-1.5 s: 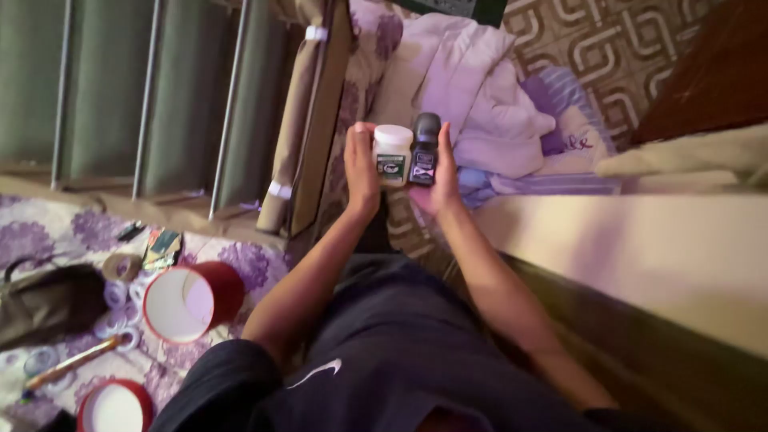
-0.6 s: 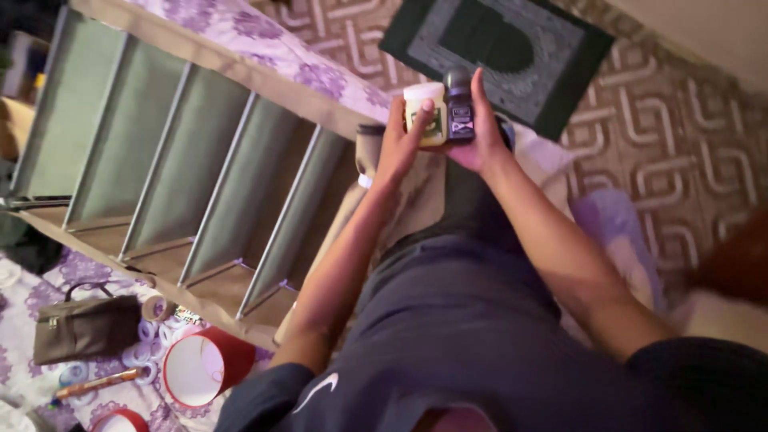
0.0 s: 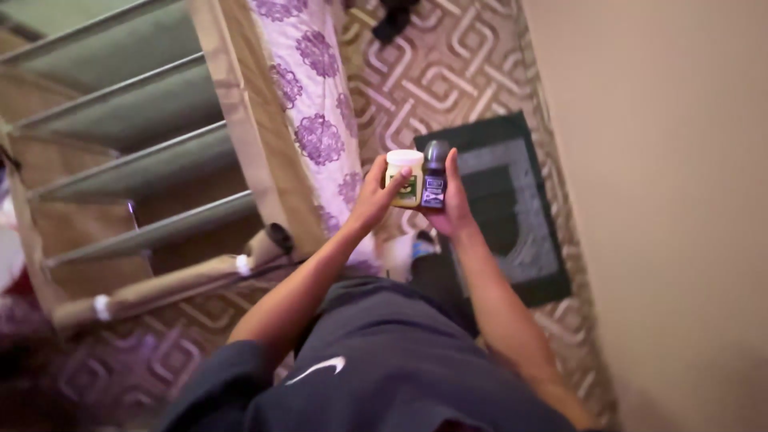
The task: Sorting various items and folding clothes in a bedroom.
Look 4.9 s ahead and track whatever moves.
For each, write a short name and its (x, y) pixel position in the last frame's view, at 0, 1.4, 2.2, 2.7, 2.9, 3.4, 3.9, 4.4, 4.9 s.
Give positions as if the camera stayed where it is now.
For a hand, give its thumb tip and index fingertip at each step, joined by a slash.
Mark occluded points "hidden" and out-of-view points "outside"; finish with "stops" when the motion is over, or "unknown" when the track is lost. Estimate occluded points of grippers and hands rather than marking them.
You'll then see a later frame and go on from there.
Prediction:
yellow petroleum jelly jar with white lid: (404, 178) outside outside outside outside outside outside outside outside
black roll-on deodorant: (434, 175) outside outside outside outside outside outside outside outside
left hand: (406, 170)/(405, 159) outside outside outside outside outside outside outside outside
right hand: (457, 151)/(411, 155) outside outside outside outside outside outside outside outside

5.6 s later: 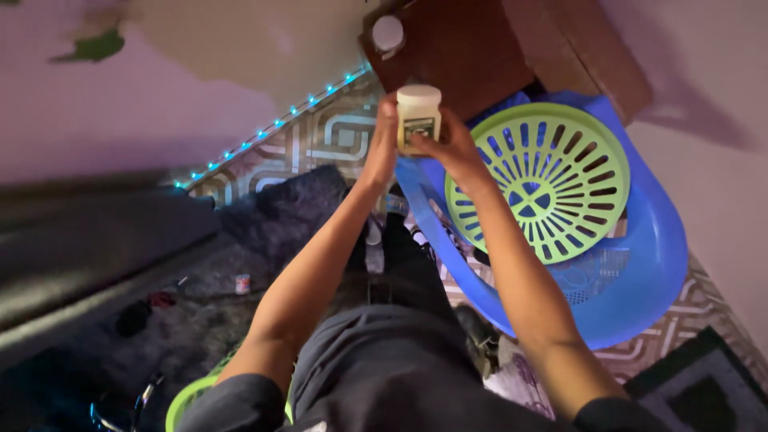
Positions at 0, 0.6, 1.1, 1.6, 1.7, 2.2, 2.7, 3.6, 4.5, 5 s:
yellow petroleum jelly jar with white lid: (419, 119) (429, 61) (414, 35) (415, 26) (416, 20) (416, 20) (422, 20) (438, 9) (434, 13) (432, 20)
black roll-on deodorant: (389, 143) (396, 79) (383, 89) (394, 66) (398, 51) (429, 44) (451, 15) (458, 15) (456, 8) (453, 4)
left hand: (386, 109)/(404, 93) (394, 77)/(399, 85) (388, 92)/(384, 89) (410, 71)/(396, 61) (414, 60)/(397, 43) (447, 53)/(422, 26) (423, 34)/outside (443, 22)/outside (438, 25)/outside (434, 25)/outside
right hand: (417, 137)/(423, 112) (429, 87)/(440, 52) (415, 60)/(425, 23) (416, 42)/(420, 25) (422, 34)/(426, 18) (439, 67)/(442, 60) (440, 25)/(455, 14) (454, 11)/(457, 7) (452, 12)/outside outside

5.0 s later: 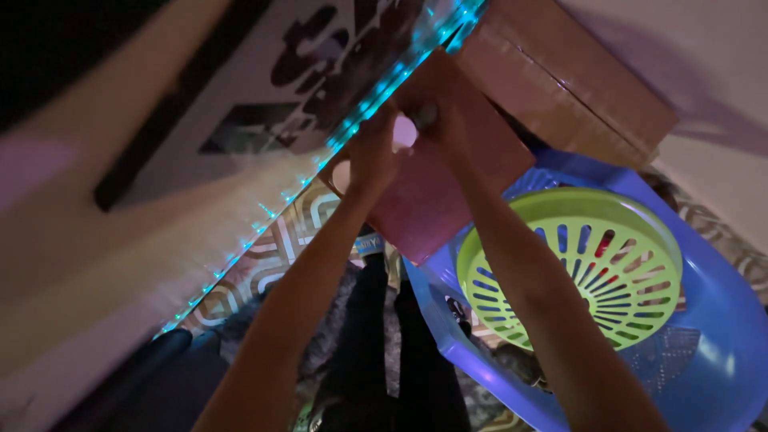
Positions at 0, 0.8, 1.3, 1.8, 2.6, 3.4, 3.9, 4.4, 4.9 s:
black roll-on deodorant: (425, 116) (423, 110) (421, 107) (419, 105) (423, 102) (427, 102) (426, 101) (422, 106) hidden
clear jar with round white lid: (343, 178) (356, 165) (363, 161) (383, 157) hidden (388, 152) (382, 156) (376, 160) (376, 160)
left hand: (409, 151)/(398, 109) (378, 176)/(343, 133) (377, 173)/(357, 144) (411, 155)/(384, 106) (408, 144)/(390, 101) (410, 149)/(384, 110) (410, 143)/(388, 106) (396, 169)/(361, 138) (391, 391)/(367, 348)
right hand: (424, 93)/(436, 57) (427, 122)/(431, 91) (426, 109)/(425, 87) (422, 112)/(429, 86) (432, 101)/(427, 77) (429, 105)/(423, 80) (428, 102)/(428, 81) (439, 158)/(447, 131) (382, 345)/(364, 310)

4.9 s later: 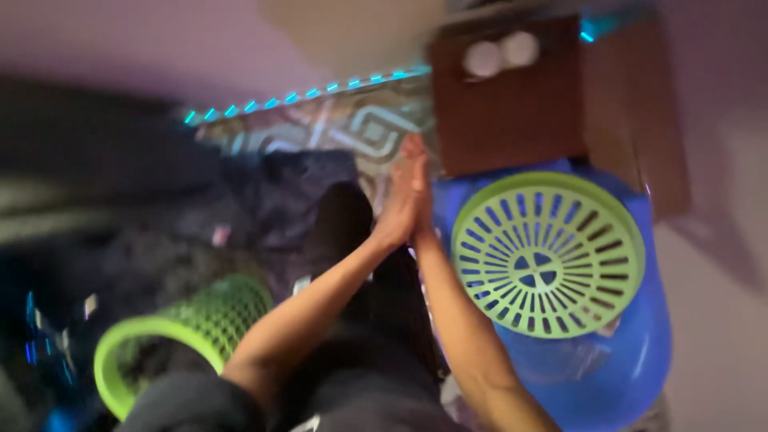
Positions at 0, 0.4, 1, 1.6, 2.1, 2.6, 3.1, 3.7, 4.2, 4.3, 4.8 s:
cotton swab tub with orange label: (222, 235) (222, 235) (222, 235) (222, 235) (222, 235) (222, 235) (222, 235) (198, 246) (101, 329) (76, 354) (48, 420)
left hand: (415, 184)/(412, 152) (311, 211)/(298, 167) (54, 308)/(62, 277) (101, 318)/(102, 303) (84, 337)/(95, 326) (154, 274)/(155, 273) (210, 249)/(209, 249) (188, 259)/(190, 265) (86, 327)/(94, 333) (57, 351)/(67, 356) (21, 425)/(31, 423)
right hand: (416, 167)/(413, 142) (311, 167)/(302, 139) (121, 291)/(117, 297) (131, 299)/(145, 306) (100, 322)/(105, 320) (159, 262)/(158, 260) (212, 237)/(196, 233) (196, 251)/(186, 241) (104, 334)/(84, 333) (77, 361)/(64, 359) outside/(34, 426)

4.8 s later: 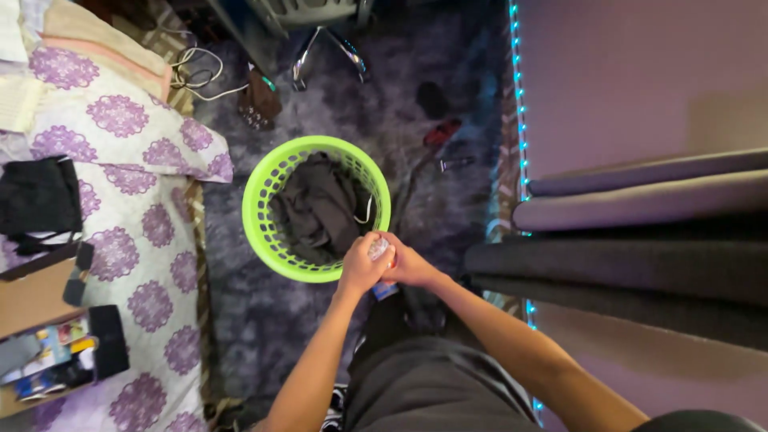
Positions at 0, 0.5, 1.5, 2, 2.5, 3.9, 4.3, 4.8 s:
cotton swab tub with orange label: (380, 250) (408, 210) (445, 145) (449, 140) (451, 116) (368, 158) (341, 333) outside
black cosmetic tube: (456, 163) (456, 163) (456, 163) (464, 163) (459, 130) (388, 130) (329, 292) outside
left hand: (392, 248)/(381, 235) (422, 213)/(403, 195) (454, 150)/(441, 137) (458, 142)/(447, 136) (457, 113)/(447, 106) (344, 162)/(344, 153) (323, 365)/(310, 333) outside
right hand: (377, 273)/(376, 234) (404, 228)/(407, 191) (452, 191)/(453, 193) (459, 159)/(461, 163) (460, 134)/(457, 136) (359, 115)/(359, 137) (317, 295)/(313, 302) outside

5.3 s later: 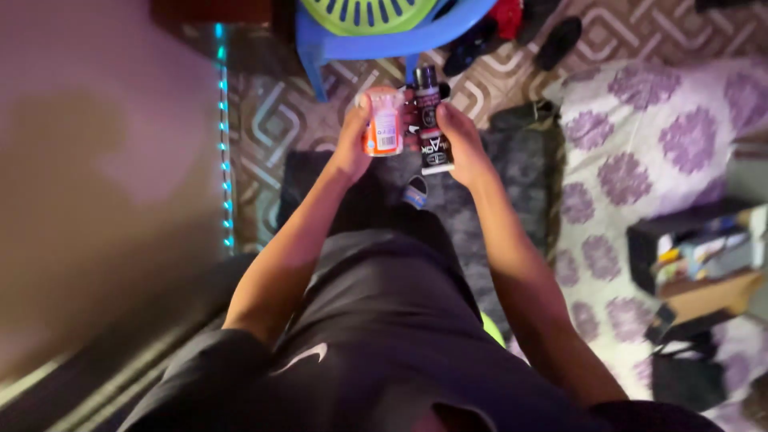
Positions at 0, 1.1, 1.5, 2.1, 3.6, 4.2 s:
cotton swab tub with orange label: (383, 122) outside outside outside outside outside
black cosmetic tube: (431, 121) outside outside outside outside outside
left hand: (361, 99)/(401, 97) outside outside outside outside outside
right hand: (443, 105)/(417, 102) outside outside outside outside outside

